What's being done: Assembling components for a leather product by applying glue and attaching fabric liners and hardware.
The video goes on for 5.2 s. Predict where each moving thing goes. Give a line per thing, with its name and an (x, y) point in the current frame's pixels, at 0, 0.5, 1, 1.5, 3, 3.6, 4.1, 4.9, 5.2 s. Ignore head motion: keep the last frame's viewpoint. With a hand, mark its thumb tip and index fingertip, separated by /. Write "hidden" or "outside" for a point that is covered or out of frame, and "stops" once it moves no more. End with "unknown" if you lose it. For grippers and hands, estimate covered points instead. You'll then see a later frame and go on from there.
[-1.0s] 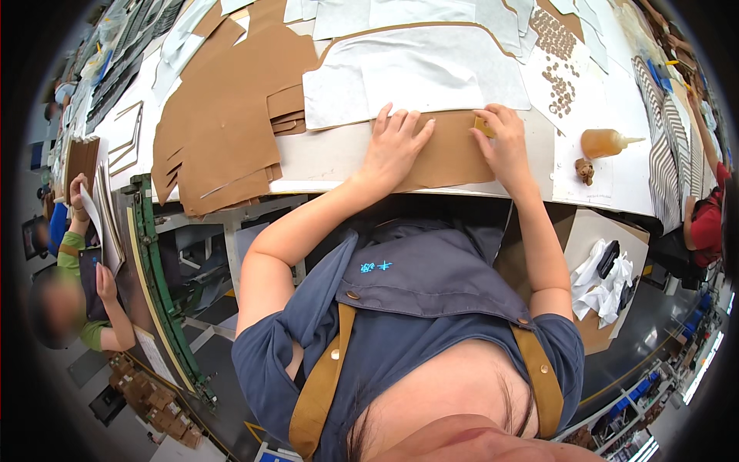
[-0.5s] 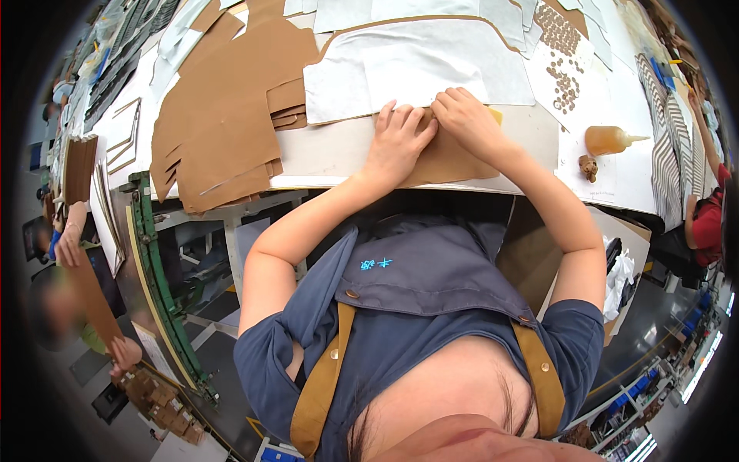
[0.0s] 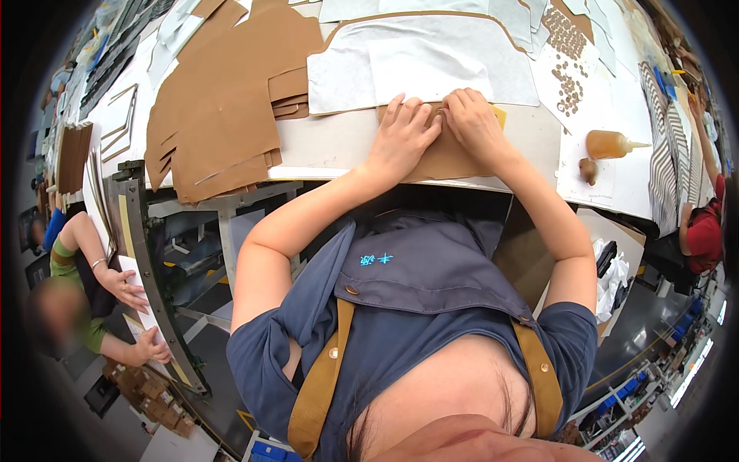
left hand: (425, 133)/(439, 117) (426, 132)/(439, 118) (425, 132)/(440, 117) (427, 132)/(439, 117) (419, 132)/(438, 118) (420, 134)/(436, 119) (420, 127)/(439, 107) (478, 129)/(482, 123) (477, 129)/(478, 132)
right hand: (449, 112)/(450, 108) (454, 108)/(454, 105) (455, 119)/(452, 115) (451, 107)/(453, 103) (486, 80)/(485, 78) (463, 146)/(459, 119) (468, 148)/(467, 121) (499, 152)/(485, 128) (498, 161)/(484, 137)

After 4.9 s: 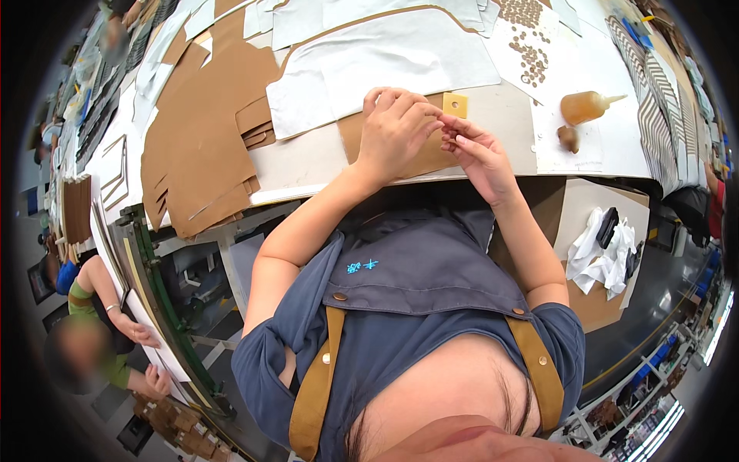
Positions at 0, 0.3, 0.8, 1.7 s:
left hand: (435, 120)/(437, 113) (434, 121)/(435, 123) (445, 121)/(450, 134) (432, 132)/(439, 141)
right hand: (462, 139)/(444, 118) (463, 148)/(445, 127) (474, 146)/(467, 130) (575, 152)/(572, 155)

